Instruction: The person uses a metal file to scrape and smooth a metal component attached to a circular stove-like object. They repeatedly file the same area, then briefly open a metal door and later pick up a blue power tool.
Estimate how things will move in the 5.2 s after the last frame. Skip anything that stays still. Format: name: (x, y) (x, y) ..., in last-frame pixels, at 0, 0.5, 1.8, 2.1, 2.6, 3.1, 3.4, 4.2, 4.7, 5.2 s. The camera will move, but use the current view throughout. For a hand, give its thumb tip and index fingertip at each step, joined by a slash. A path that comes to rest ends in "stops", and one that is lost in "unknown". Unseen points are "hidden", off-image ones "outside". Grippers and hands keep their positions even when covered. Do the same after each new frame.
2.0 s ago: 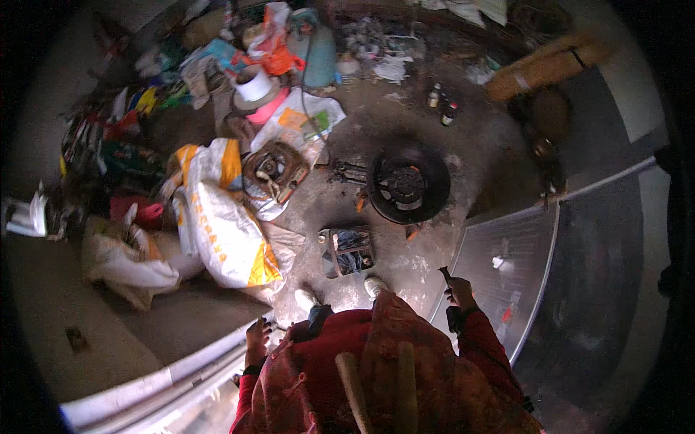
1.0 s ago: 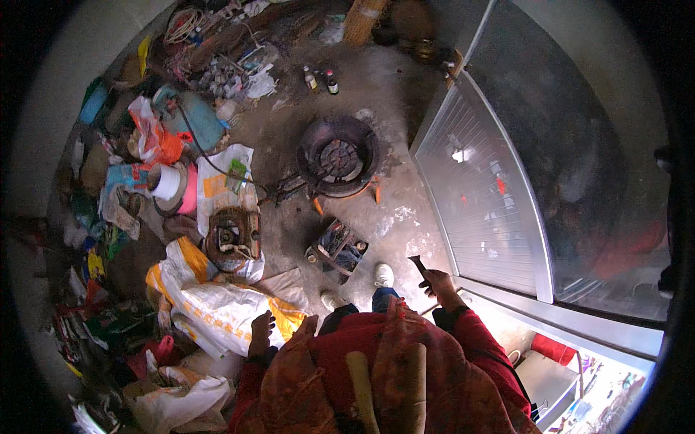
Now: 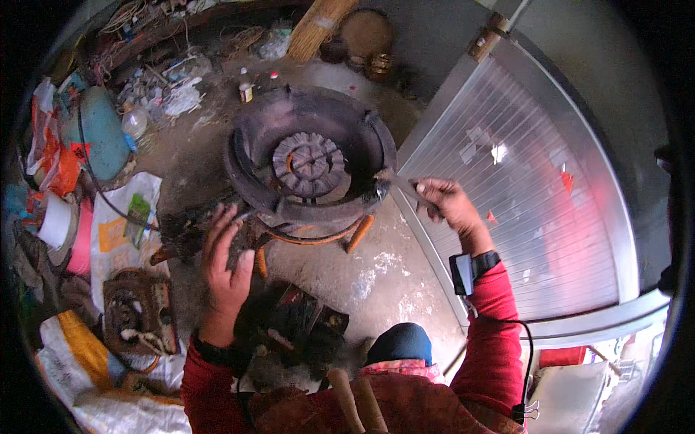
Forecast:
flat metal scraper: (410, 191) (431, 190) (408, 199) (404, 207) (369, 221) (398, 205) (382, 214) (387, 199) (416, 189) (388, 134)
left hand: (245, 247)/(237, 220) (232, 258)/(221, 235) (235, 262)/(224, 240) (244, 261)/(234, 239) (249, 260)/(238, 239) (240, 260)/(227, 239) (239, 260)/(228, 239) (283, 229)/(272, 197) (290, 224)/(280, 188) (290, 219)/(276, 185)
right hand: (421, 189)/(413, 188) (438, 189)/(431, 187) (419, 218)/(417, 204) (416, 229)/(417, 211) (384, 231)/(382, 218) (404, 225)/(404, 207) (397, 229)/(394, 210) (400, 220)/(399, 203) (424, 202)/(420, 192) (397, 128)/(392, 130)

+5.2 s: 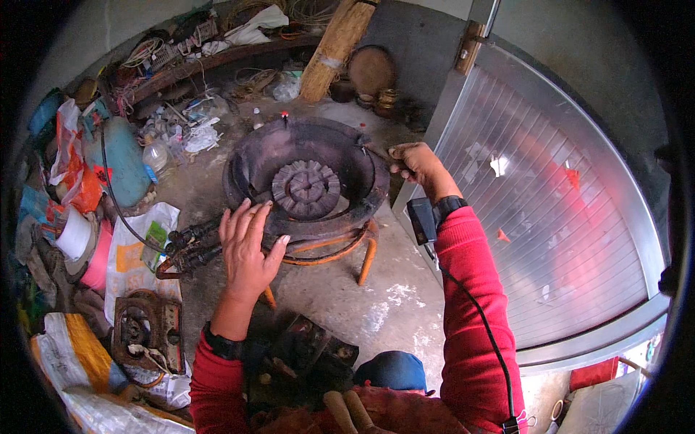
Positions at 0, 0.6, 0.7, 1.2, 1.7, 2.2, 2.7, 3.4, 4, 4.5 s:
flat metal scraper: (384, 157) (401, 170) (408, 191) (408, 207) (318, 227) (334, 275) (366, 265) (360, 260) (351, 256) (299, 262)
left hand: (283, 237)/(267, 203) (283, 237)/(268, 205) (283, 237)/(268, 203) (268, 235)/(262, 205) (212, 268)/(199, 243) (191, 267)/(180, 247) (212, 270)/(205, 251) (221, 269)/(215, 253) (187, 265)/(182, 247) (186, 265)/(181, 245)
right hand: (391, 151)/(388, 153) (406, 167)/(402, 166) (411, 182)/(406, 183) (417, 219)/(412, 213) (335, 237)/(334, 228) (346, 281)/(343, 274) (371, 275)/(371, 262) (377, 265)/(371, 256) (366, 262)/(362, 253) (319, 270)/(318, 259)

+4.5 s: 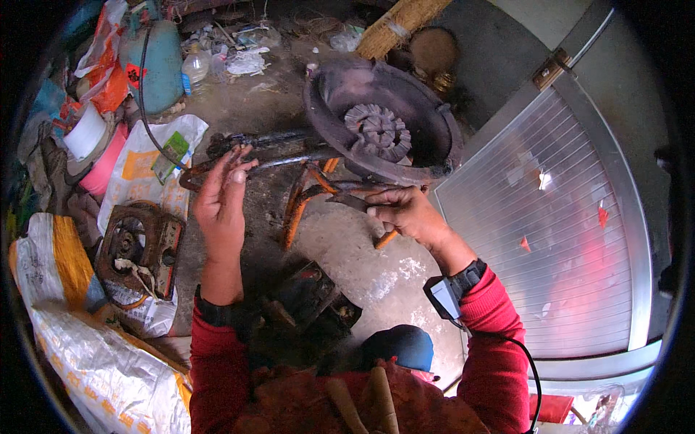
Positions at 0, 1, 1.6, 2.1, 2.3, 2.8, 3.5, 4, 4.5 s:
flat metal scraper: (354, 203) (354, 188) (355, 195) (360, 198) (339, 179) (331, 199) (297, 218) (298, 201) (297, 203)
left hand: (235, 171)/(233, 148) (189, 168)/(187, 149) (177, 170)/(177, 151) (170, 170)/(170, 151) (171, 168)/(172, 150) (176, 167)/(178, 149) (301, 230)/(296, 209) (290, 219)/(289, 204) (290, 216)/(289, 200)
right hand: (375, 217)/(373, 206) (366, 207)/(365, 198) (366, 205)/(366, 198) (365, 205)/(364, 197) (352, 190)/(354, 181) (334, 213)/(338, 198) (290, 245)/(298, 217) (312, 245)/(313, 223) (369, 207)/(368, 195)

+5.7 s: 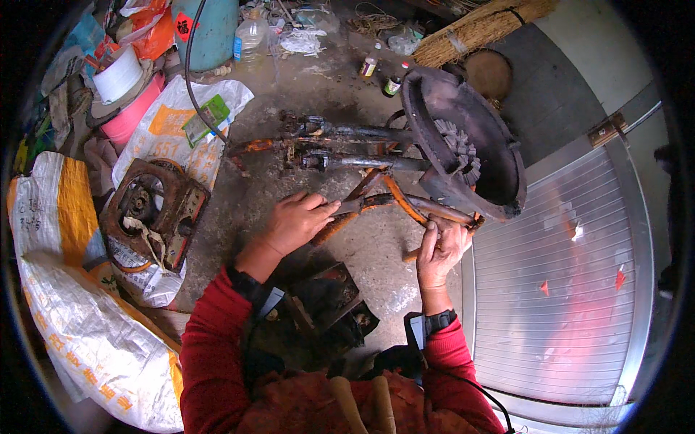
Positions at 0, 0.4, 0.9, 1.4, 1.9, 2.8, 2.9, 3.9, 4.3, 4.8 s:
flat metal scraper: (346, 206) (349, 205) (366, 186) (340, 211) (345, 205) (369, 200) (368, 199) (343, 221) (369, 241) (360, 254)
left hand: (326, 221)/(337, 205) (328, 215)/(340, 203) (362, 217)/(371, 199) (324, 222)/(331, 205) (328, 216)/(338, 200) (359, 222)/(366, 205) (360, 221)/(367, 204) (351, 232)/(352, 208) (365, 253)/(367, 240) (362, 238)/(358, 224)
right hand: (433, 225)/(433, 220) (434, 226)/(433, 219) (431, 224)/(433, 221) (428, 224)/(431, 220) (431, 222)/(433, 220) (429, 222)/(431, 221) (429, 222)/(431, 221) (427, 237)/(436, 220) (362, 267)/(365, 245) (362, 273)/(353, 253)

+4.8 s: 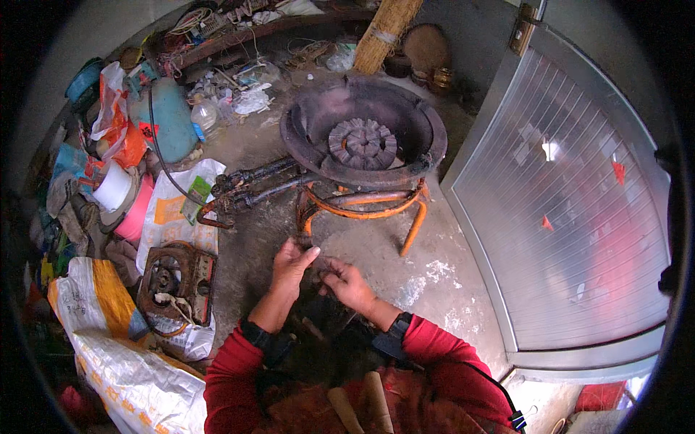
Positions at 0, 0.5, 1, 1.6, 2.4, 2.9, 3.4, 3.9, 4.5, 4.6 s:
flat metal scraper: (319, 261) (333, 262) (344, 257) (320, 206) (306, 204) (312, 195) (275, 212) (275, 211) (269, 218) (270, 217)
left hand: (314, 247)/(310, 238) (303, 241)/(305, 243) (293, 239)/(302, 244) (237, 225)/(262, 222) (211, 227)/(242, 216) (206, 229)/(231, 218) (208, 213)/(195, 198) (216, 207)/(200, 193) (222, 209)/(203, 193) (222, 209)/(203, 193)
right hand: (325, 276)/(314, 262) (345, 274)/(334, 268) (345, 264)/(344, 263) (325, 212)/(320, 204) (312, 206)/(307, 204) (309, 203)/(305, 201) (285, 214)/(279, 213) (286, 212)/(280, 220) (275, 226)/(273, 220) (276, 221)/(274, 216)

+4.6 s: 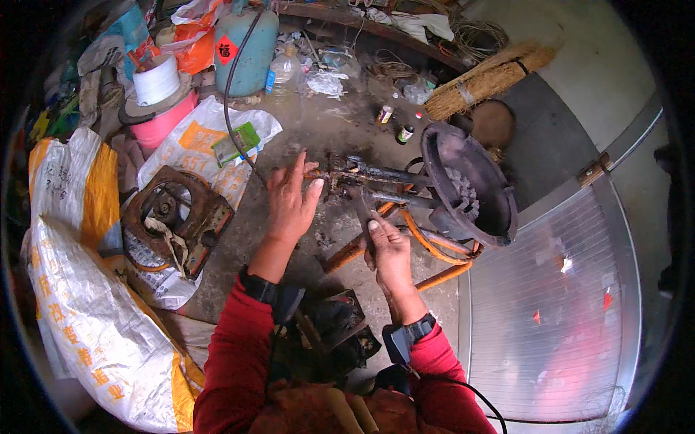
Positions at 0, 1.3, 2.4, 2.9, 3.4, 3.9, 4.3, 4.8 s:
flat metal scraper: (364, 217) (382, 225) (377, 223) (368, 247) (364, 258) (372, 257) (396, 183) (345, 157)
left hand: (319, 181)/(304, 152) (316, 179)/(307, 153) (303, 180)/(303, 182) (335, 188)/(342, 206) (323, 188)/(349, 205) (350, 204)/(340, 209) (346, 240)/(344, 241) (332, 233)/(334, 235)
right hand: (373, 225)/(365, 217) (389, 228)/(381, 218) (361, 229)/(353, 238) (364, 250)/(356, 259) (363, 257)/(357, 266) (356, 263)/(351, 272) (374, 201)/(374, 192) (345, 174)/(348, 157)

